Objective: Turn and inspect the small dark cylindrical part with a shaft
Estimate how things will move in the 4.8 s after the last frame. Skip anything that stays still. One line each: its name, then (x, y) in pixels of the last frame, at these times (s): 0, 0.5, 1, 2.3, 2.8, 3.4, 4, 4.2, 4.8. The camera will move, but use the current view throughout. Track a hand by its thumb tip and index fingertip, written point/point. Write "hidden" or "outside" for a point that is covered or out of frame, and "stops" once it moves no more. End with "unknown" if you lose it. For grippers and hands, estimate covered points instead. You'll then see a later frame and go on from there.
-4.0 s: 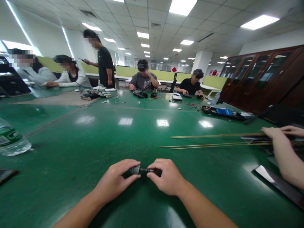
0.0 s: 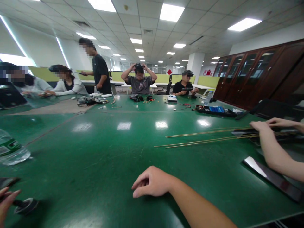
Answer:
small dark cylindrical part with a shaft: (23, 205) (62, 174) (85, 156) (138, 169) stops
right hand: (134, 199)/(132, 190) (134, 200)/(132, 190) (140, 177)/(139, 173) (140, 173)/(139, 170) (140, 173)/(140, 170) stops

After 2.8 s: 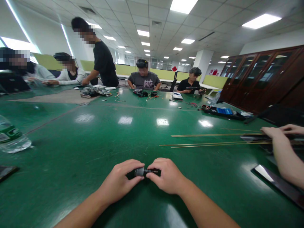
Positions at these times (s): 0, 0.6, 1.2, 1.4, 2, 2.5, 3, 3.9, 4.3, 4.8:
left hand: (142, 176)/(145, 167) (141, 176)/(144, 167) (140, 176)/(144, 167) (140, 175)/(144, 167) (140, 175)/(143, 166) (139, 175)/(143, 166) (139, 174)/(143, 166) (138, 173)/(141, 164) stops

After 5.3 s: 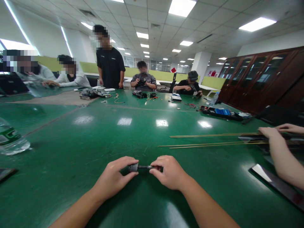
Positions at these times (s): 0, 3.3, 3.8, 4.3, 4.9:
small dark cylindrical part with a shaft: (143, 167) (27, 196) (64, 175) (85, 162) (144, 174)
right hand: (151, 171)/(151, 170) (150, 191)/(144, 181) (150, 192)/(144, 181) (156, 172)/(151, 162) (147, 183)/(144, 180)

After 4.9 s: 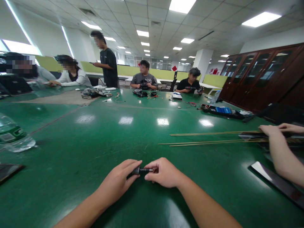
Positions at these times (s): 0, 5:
small dark cylindrical part with a shaft: (143, 170) (141, 164)
right hand: (146, 179)/(143, 176) (145, 165)/(145, 168)

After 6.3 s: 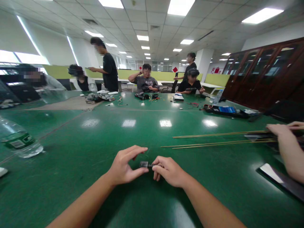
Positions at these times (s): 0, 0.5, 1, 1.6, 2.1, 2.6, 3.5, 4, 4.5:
small dark cylindrical part with a shaft: (149, 165) (145, 164) (144, 164) (146, 164) (145, 163) stops
left hand: (148, 168)/(149, 150) (142, 169)/(144, 158) (140, 169)/(142, 160) (140, 169)/(142, 160) (140, 169)/(141, 159) (140, 168)/(140, 159) (139, 166)/(140, 158) stops

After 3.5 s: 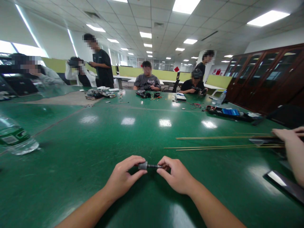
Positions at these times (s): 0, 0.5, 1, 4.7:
right hand: (159, 170)/(159, 169) (160, 169)/(159, 169) (161, 169)/(160, 168) (158, 181)/(153, 180)

